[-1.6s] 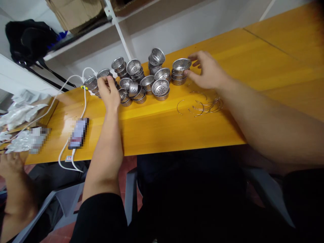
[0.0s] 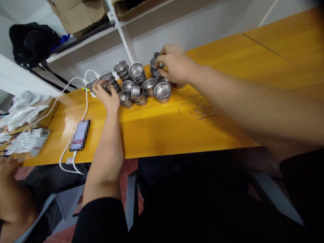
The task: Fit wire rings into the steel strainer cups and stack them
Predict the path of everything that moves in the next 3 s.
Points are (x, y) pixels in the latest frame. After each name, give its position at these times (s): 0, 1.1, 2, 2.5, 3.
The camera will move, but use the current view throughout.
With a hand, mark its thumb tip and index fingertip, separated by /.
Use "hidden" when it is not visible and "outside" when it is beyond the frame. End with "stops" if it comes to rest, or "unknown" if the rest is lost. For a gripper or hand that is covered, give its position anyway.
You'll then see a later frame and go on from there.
stack of steel strainer cups: (92, 85) (92, 85) (92, 85) (94, 86) (76, 68)
left hand: (110, 89)/(105, 81) (112, 90)/(104, 83) (99, 94)/(80, 85) (103, 86)/(94, 83) (87, 79)/(62, 65)
right hand: (159, 71)/(155, 70) (144, 72)/(141, 72) (179, 82)/(176, 80) (182, 81)/(177, 79) (184, 77)/(176, 76)

